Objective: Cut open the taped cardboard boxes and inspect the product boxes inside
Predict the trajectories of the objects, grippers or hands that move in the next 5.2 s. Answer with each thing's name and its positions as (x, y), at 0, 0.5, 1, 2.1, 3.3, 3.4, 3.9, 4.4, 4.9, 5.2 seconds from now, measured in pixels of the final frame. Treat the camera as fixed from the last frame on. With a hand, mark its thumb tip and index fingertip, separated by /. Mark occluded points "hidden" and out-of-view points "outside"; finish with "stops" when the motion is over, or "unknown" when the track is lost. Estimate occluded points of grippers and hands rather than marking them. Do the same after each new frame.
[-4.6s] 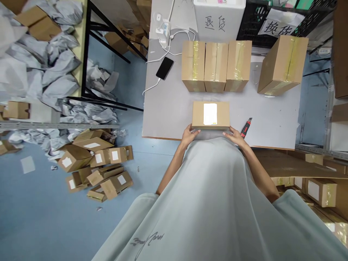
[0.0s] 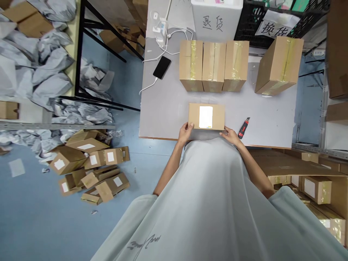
taped cardboard box with white label: (207, 117) (201, 118) (198, 122) (201, 118) (216, 119) (211, 120) (206, 120) (219, 121) (209, 118) (205, 118)
left hand: (192, 123)/(192, 122) (177, 116)/(180, 115) (178, 119)/(181, 119) (190, 119)/(190, 117) (201, 119)/(200, 117) (195, 119)/(195, 117) (190, 119)/(190, 116) (203, 121)/(204, 121) (197, 121)/(196, 118) (194, 120)/(192, 118)
right hand: (218, 133)/(218, 126) (220, 124)/(218, 117) (211, 132)/(208, 129) (211, 119)/(209, 118) (233, 119)/(229, 114) (228, 120)/(224, 117) (222, 119)/(222, 120) (239, 120)/(239, 120) (221, 122)/(221, 120) (215, 119)/(218, 120)

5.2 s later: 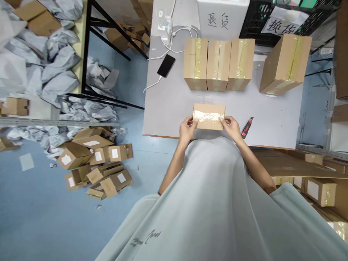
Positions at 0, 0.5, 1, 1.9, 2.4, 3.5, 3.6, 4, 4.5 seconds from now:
taped cardboard box with white label: (209, 117) (222, 116) (218, 115) (209, 122) (209, 122) (218, 118) stops
small yellow-taped cardboard box: (241, 64) (241, 64) (241, 64) (241, 61) (259, 64) (266, 59) stops
yellow-taped cardboard box: (196, 64) (196, 64) (196, 64) (194, 60) (214, 61) (220, 59) stops
narrow clear-taped cardboard box: (218, 65) (218, 65) (218, 65) (217, 62) (236, 65) (242, 61) stops
red and black utility knife: (247, 128) (247, 128) (247, 128) (247, 128) (247, 128) (238, 118) (227, 113) (146, 101) (152, 103)
left hand: (198, 119)/(195, 116) (202, 116)/(201, 118) (201, 118)/(198, 116) (189, 73)/(184, 71) (209, 75)/(205, 72) (211, 122)/(203, 105) (210, 124)/(203, 107) stops
right hand: (219, 118)/(221, 120) (242, 118)/(243, 117) (236, 119)/(235, 117) (240, 78)/(244, 82) (255, 83)/(256, 86) (244, 118)/(244, 118) (243, 113)/(243, 113) (217, 114)/(223, 119) (208, 120)/(215, 120)

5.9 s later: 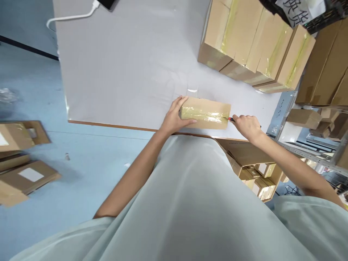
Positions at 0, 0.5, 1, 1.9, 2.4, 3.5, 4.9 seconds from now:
taped cardboard box with white label: (206, 114) (203, 111) (206, 115) (191, 115) (216, 110) (234, 114) (235, 115)
red and black utility knife: (232, 120) (244, 121) (246, 121) (253, 122) (267, 130) (250, 143) (244, 149)
left hand: (197, 123)/(188, 97) (198, 109)/(186, 94) (195, 101)/(189, 98) (169, 98)/(168, 95) (191, 102)/(191, 98) (222, 111)/(220, 108) (221, 111)/(220, 110)
right hand: (232, 121)/(235, 121) (232, 118)/(234, 116) (234, 120)/(235, 120) (241, 114)/(232, 117) (242, 122)/(241, 123) (231, 132)/(229, 118) (233, 147)/(230, 135)

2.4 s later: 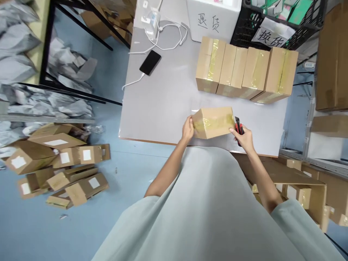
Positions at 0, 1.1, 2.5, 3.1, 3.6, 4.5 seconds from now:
taped cardboard box with white label: (213, 123) (228, 125) (228, 125) (217, 126) (209, 128) (207, 125)
red and black utility knife: (239, 128) (219, 134) (222, 146) (240, 131) (229, 132) (226, 130)
left hand: (191, 118)/(193, 116) (213, 121)/(212, 119) (212, 122)/(212, 121) (200, 117)/(201, 117) (216, 123)/(215, 118) (220, 123)/(220, 119)
right hand: (230, 128)/(234, 131) (221, 139)/(219, 126) (224, 153)/(223, 143) (235, 130)/(235, 137) (225, 133)/(223, 137) (225, 134)/(229, 125)

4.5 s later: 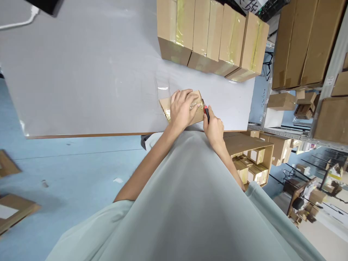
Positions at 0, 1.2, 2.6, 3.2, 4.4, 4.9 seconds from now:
taped cardboard box with white label: (185, 107) (185, 109) (184, 111) (184, 112) (193, 110) (193, 110)
red and black utility knife: (207, 112) (205, 112) (219, 110) (205, 107) (185, 112) (184, 111)
left hand: (200, 103)/(200, 99) (200, 104)/(201, 101) (194, 106)/(190, 96) (164, 110)/(161, 97) (180, 118)/(177, 106) (180, 118)/(176, 107)
right hand: (206, 116)/(208, 106) (208, 118)/(209, 101) (217, 113)/(214, 112) (203, 105)/(201, 109) (184, 114)/(187, 113) (186, 111)/(184, 111)

